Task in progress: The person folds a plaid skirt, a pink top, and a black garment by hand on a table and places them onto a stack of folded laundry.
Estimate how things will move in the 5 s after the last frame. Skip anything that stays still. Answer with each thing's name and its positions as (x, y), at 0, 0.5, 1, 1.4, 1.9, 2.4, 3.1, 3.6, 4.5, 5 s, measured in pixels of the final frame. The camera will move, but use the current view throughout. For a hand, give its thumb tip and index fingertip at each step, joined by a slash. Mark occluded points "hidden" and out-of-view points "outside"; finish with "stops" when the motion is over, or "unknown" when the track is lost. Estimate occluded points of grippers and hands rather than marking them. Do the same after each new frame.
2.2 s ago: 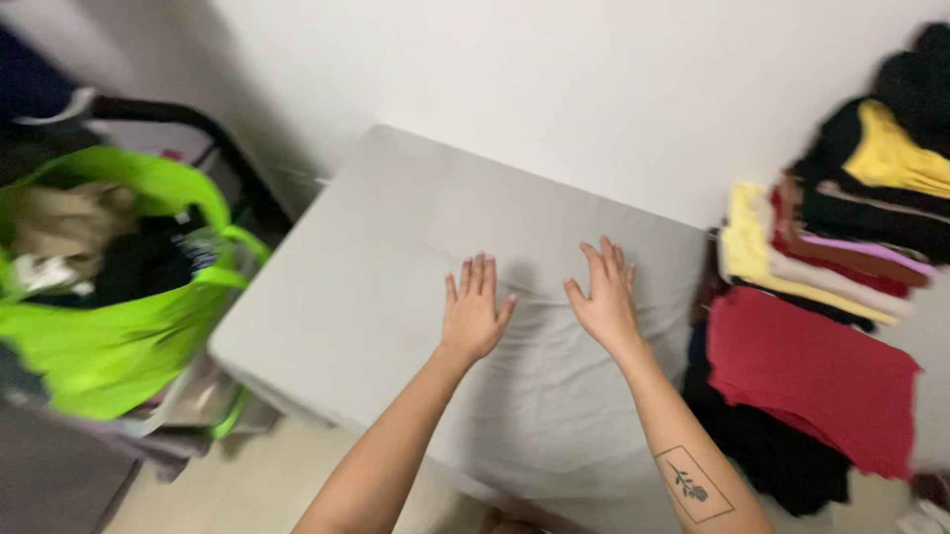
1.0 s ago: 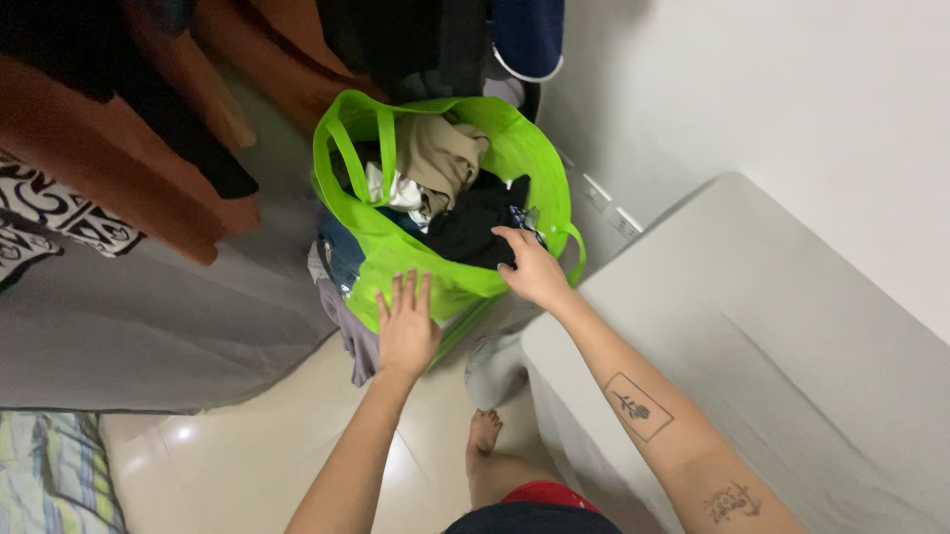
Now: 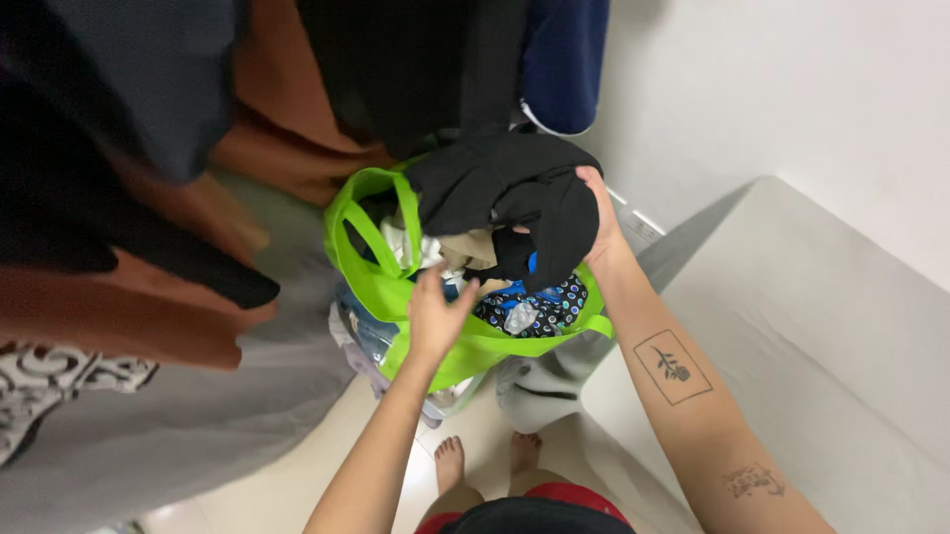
black garment with white tag: (520, 193) (600, 280) (758, 415) (837, 469) (812, 434) (856, 453) (856, 449) outside (887, 428) (904, 493)
left hand: (472, 292)/(448, 267) (519, 225)/(532, 228) (706, 303)/(713, 313) (798, 354)/(797, 358) (707, 398)/(703, 395) (793, 443)/(807, 381) (820, 324)/(824, 325) (935, 277)/outside (802, 465)/(847, 408) (825, 390)/(817, 400)
right hand: (576, 170)/(541, 171) (669, 260)/(640, 258) (851, 432)/(811, 411) (929, 484)/(869, 459) (767, 460)/(801, 451) (916, 435)/(905, 425) outside outside (887, 497)/(876, 474) outside

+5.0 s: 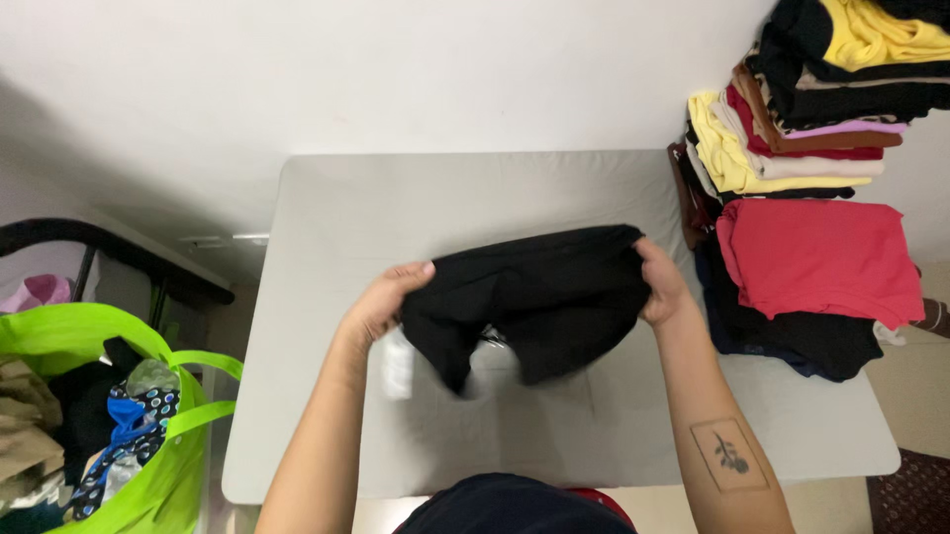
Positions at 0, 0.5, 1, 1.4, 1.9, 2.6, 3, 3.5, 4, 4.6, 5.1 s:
black garment with white tag: (527, 297) (492, 305) (494, 306) (480, 301) (469, 291) (478, 301) (476, 310) (469, 263) (476, 292) (498, 294) (551, 324)
left hand: (430, 272)/(444, 278) (448, 305)/(416, 304) (456, 331)/(426, 312) (402, 298)/(412, 292) (412, 319)/(422, 294) (455, 326)/(438, 305) (427, 324)/(417, 310) (365, 219)/(369, 218) (391, 302)/(366, 281) (486, 377)/(489, 359) (488, 317)/(496, 287)
right hand: (626, 236)/(601, 241) (557, 292)/(552, 286) (518, 351)/(510, 343) (536, 288)/(538, 285) (523, 306)/(512, 294) (496, 339)/(502, 324) (540, 349)/(538, 344) (580, 239)/(573, 227) (585, 296)/(583, 290) (492, 330)/(502, 317) (606, 365)/(593, 351)

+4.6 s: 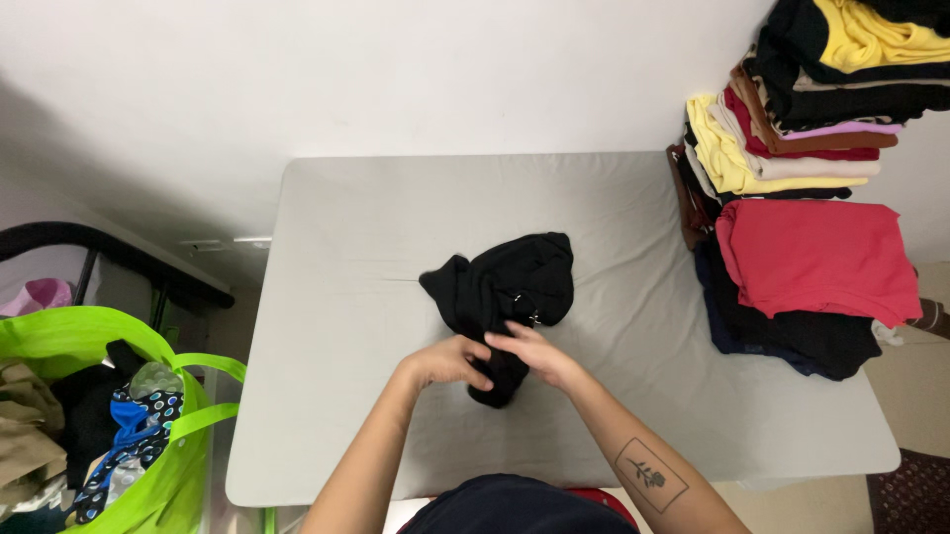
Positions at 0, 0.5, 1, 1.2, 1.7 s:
black garment with white tag: (497, 300) (550, 330) (581, 341) (602, 340) (627, 313)
left hand: (485, 382)/(489, 365) (488, 322)/(495, 292) (532, 339)/(532, 330) (540, 341)/(538, 317) (541, 302)/(534, 282)
right hand: (491, 335)/(502, 322) (606, 371)/(593, 357) (649, 360)/(624, 341) (675, 333)/(649, 322) (720, 263)/(700, 245)

